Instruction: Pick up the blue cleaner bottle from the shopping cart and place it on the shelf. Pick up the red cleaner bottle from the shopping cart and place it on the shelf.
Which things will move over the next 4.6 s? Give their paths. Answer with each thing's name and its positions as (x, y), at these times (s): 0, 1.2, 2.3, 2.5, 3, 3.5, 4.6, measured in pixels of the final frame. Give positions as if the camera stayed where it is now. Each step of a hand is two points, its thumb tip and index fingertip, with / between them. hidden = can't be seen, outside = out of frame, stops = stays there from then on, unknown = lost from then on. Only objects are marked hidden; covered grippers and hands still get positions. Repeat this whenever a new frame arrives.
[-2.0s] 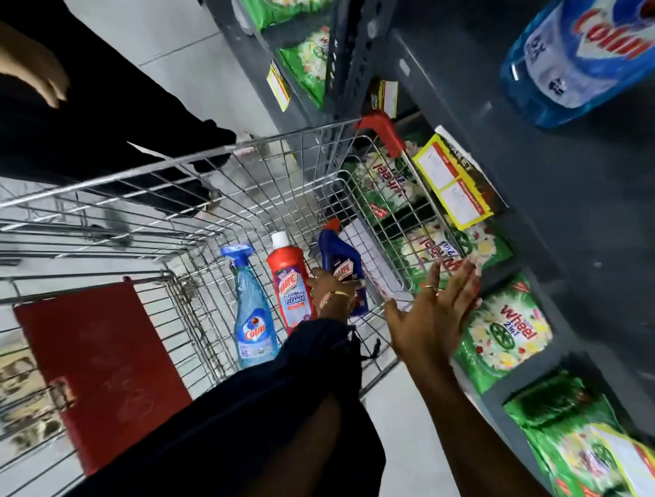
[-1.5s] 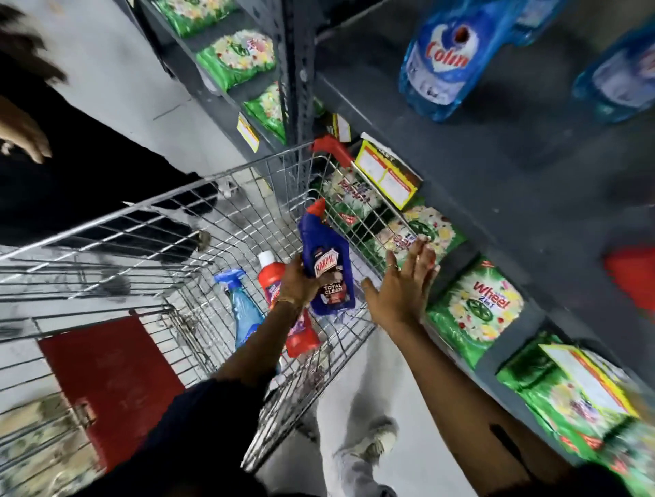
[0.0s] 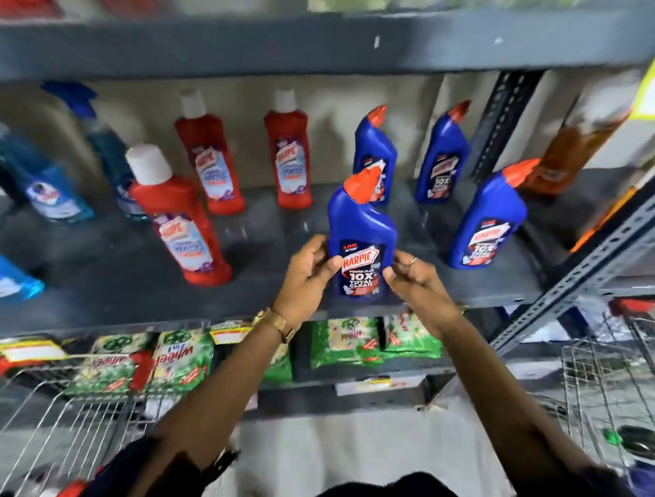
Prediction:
dark blue Harpic cleaner bottle: (361, 242) (401, 232) stops
red Harpic cleaner bottle: (70, 490) (70, 490) outside outside outside (144, 401) (291, 218)
left hand: (338, 260)/(345, 244) (247, 308)/(244, 286) outside outside outside (133, 425)/(138, 397) (276, 244)/(274, 223)
right hand: (381, 271)/(371, 254) (288, 321)/(277, 320) (72, 451)/(91, 443) (64, 454)/(86, 444) (16, 447)/(29, 472) (197, 398)/(184, 410) (309, 250)/(308, 233)

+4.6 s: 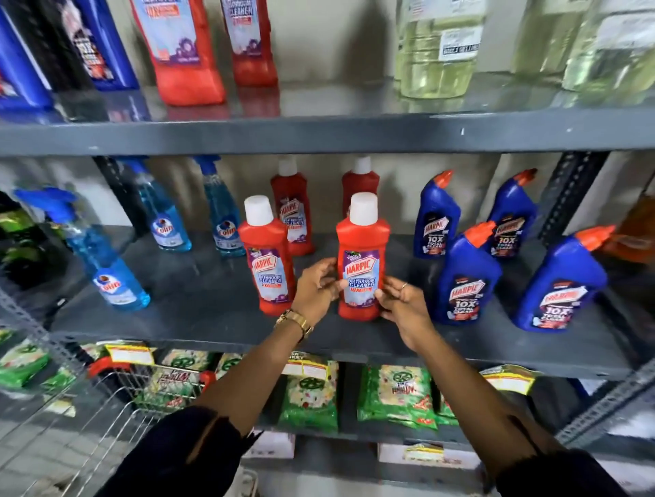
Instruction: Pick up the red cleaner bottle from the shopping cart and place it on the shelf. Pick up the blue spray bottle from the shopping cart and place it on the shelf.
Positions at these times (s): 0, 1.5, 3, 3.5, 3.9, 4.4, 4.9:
blue Colin spray bottle: hidden outside outside (130, 409) (171, 368) (178, 263) (195, 251)
left hand: (346, 284)/(347, 266) outside outside (116, 469)/(119, 437) (159, 418)/(167, 390) (172, 302)/(168, 277) (186, 283)/(181, 263)
right hand: (374, 293)/(374, 278) outside (77, 471)/(83, 483) (170, 420)/(157, 421) (204, 388)/(192, 386) (206, 290)/(204, 280) (215, 276)/(226, 265)

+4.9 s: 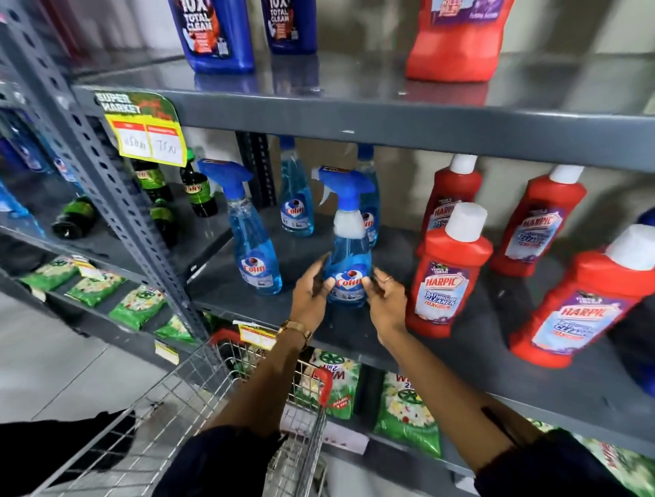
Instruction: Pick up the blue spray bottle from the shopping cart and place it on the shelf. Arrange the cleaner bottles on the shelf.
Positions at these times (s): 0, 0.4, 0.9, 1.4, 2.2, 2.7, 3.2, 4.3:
dark blue Harpic cleaner bottle: (647, 371) (647, 371) (647, 371) (647, 371) (647, 371) (647, 371) outside outside
blue Colin spray bottle: (349, 248) (350, 251) (352, 257) (352, 257) (348, 257) (350, 254) (358, 260) (358, 260)
left hand: (333, 280)/(326, 256) (332, 284)/(326, 259) (467, 337)/(397, 281) (462, 326)/(409, 278) (383, 301)/(315, 273) (381, 301)/(320, 271) (572, 407)/(510, 335) (589, 364)/(514, 310)
right hand: (363, 278)/(371, 266) (365, 288)/(371, 275) (507, 342)/(593, 351) (511, 333)/(563, 334) (508, 342)/(577, 337) (510, 343)/(575, 341) (646, 380)/outside (654, 371)/outside

